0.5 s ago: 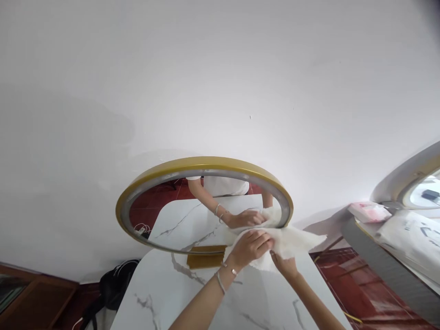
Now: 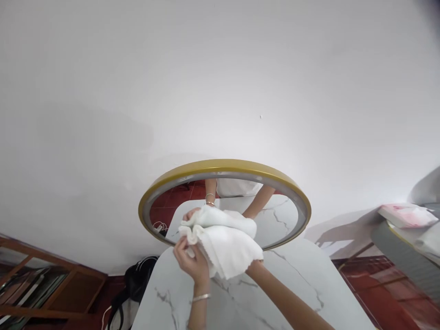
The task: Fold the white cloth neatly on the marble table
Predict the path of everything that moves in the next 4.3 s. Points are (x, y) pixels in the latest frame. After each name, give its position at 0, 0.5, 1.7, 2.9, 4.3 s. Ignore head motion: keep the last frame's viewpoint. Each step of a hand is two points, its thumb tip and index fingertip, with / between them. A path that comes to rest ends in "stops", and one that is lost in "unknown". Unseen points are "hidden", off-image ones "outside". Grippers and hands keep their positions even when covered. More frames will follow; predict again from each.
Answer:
white cloth: (224, 249) (270, 188) (282, 265) outside outside
left hand: (191, 241)/(189, 239) (266, 164)/(262, 152) unknown

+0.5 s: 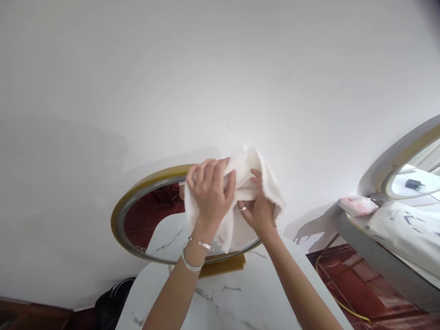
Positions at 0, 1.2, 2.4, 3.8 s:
white cloth: (239, 192) (261, 265) outside (301, 327)
right hand: (236, 196)/(245, 177) (280, 271)/(278, 256) outside outside

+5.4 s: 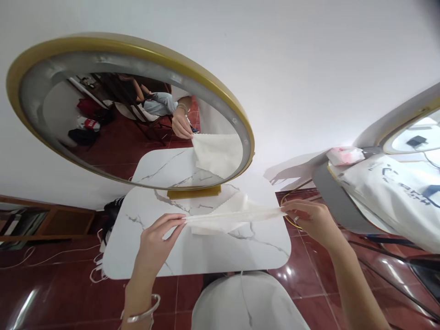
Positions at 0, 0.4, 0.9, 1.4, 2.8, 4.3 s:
white cloth: (230, 217) (229, 223) (235, 232) (250, 248) (245, 220) (250, 232)
left hand: (184, 222)/(186, 225) (177, 221)/(178, 221) (166, 234)/(163, 236) (194, 205)/(201, 208) (241, 202)/(243, 190) (243, 246)/(241, 228)
right hand: (290, 212)/(280, 212) (292, 219)/(288, 220) (327, 240)/(322, 245) (304, 200)/(305, 196) (250, 201)/(251, 189) (258, 243)/(264, 224)

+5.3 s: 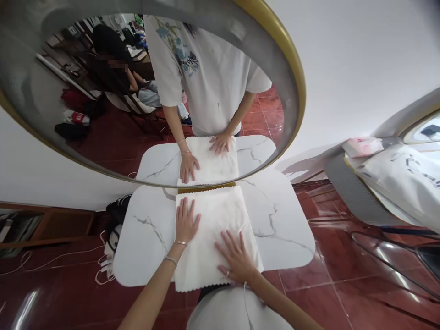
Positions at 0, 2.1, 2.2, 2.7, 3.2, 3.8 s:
white cloth: (214, 237) (168, 221) (165, 222) (168, 232) (161, 225) (180, 246)
left hand: (198, 214)/(194, 200) (164, 187)/(165, 181) (155, 187)/(154, 182) (170, 204)/(163, 192) (149, 201)/(144, 193) (162, 252)/(157, 237)
right hand: (219, 266)/(215, 243) (171, 190)/(176, 185) (167, 190)/(172, 186) (178, 207)/(176, 195) (154, 202)/(155, 198) (168, 289)/(163, 259)

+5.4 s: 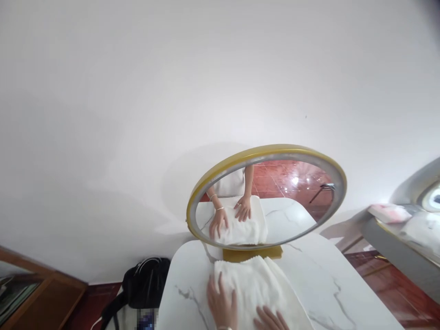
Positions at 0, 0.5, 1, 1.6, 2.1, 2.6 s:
white cloth: (253, 291) (259, 278) (274, 247) (276, 189) (261, 193) (231, 224)

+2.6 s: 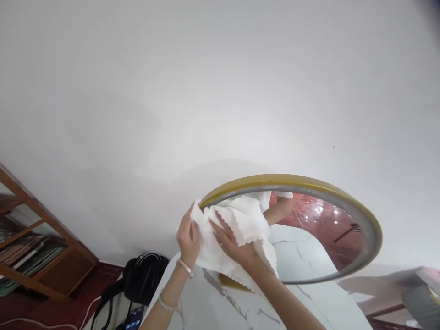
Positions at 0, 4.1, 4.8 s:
white cloth: (230, 246) (362, 233) (305, 257)
left hand: (193, 221)/(198, 207) (366, 203)/(370, 193) (277, 244)/(283, 240)
right hand: (221, 232)/(212, 220) (334, 232)/(352, 223) (272, 266)/(268, 252)

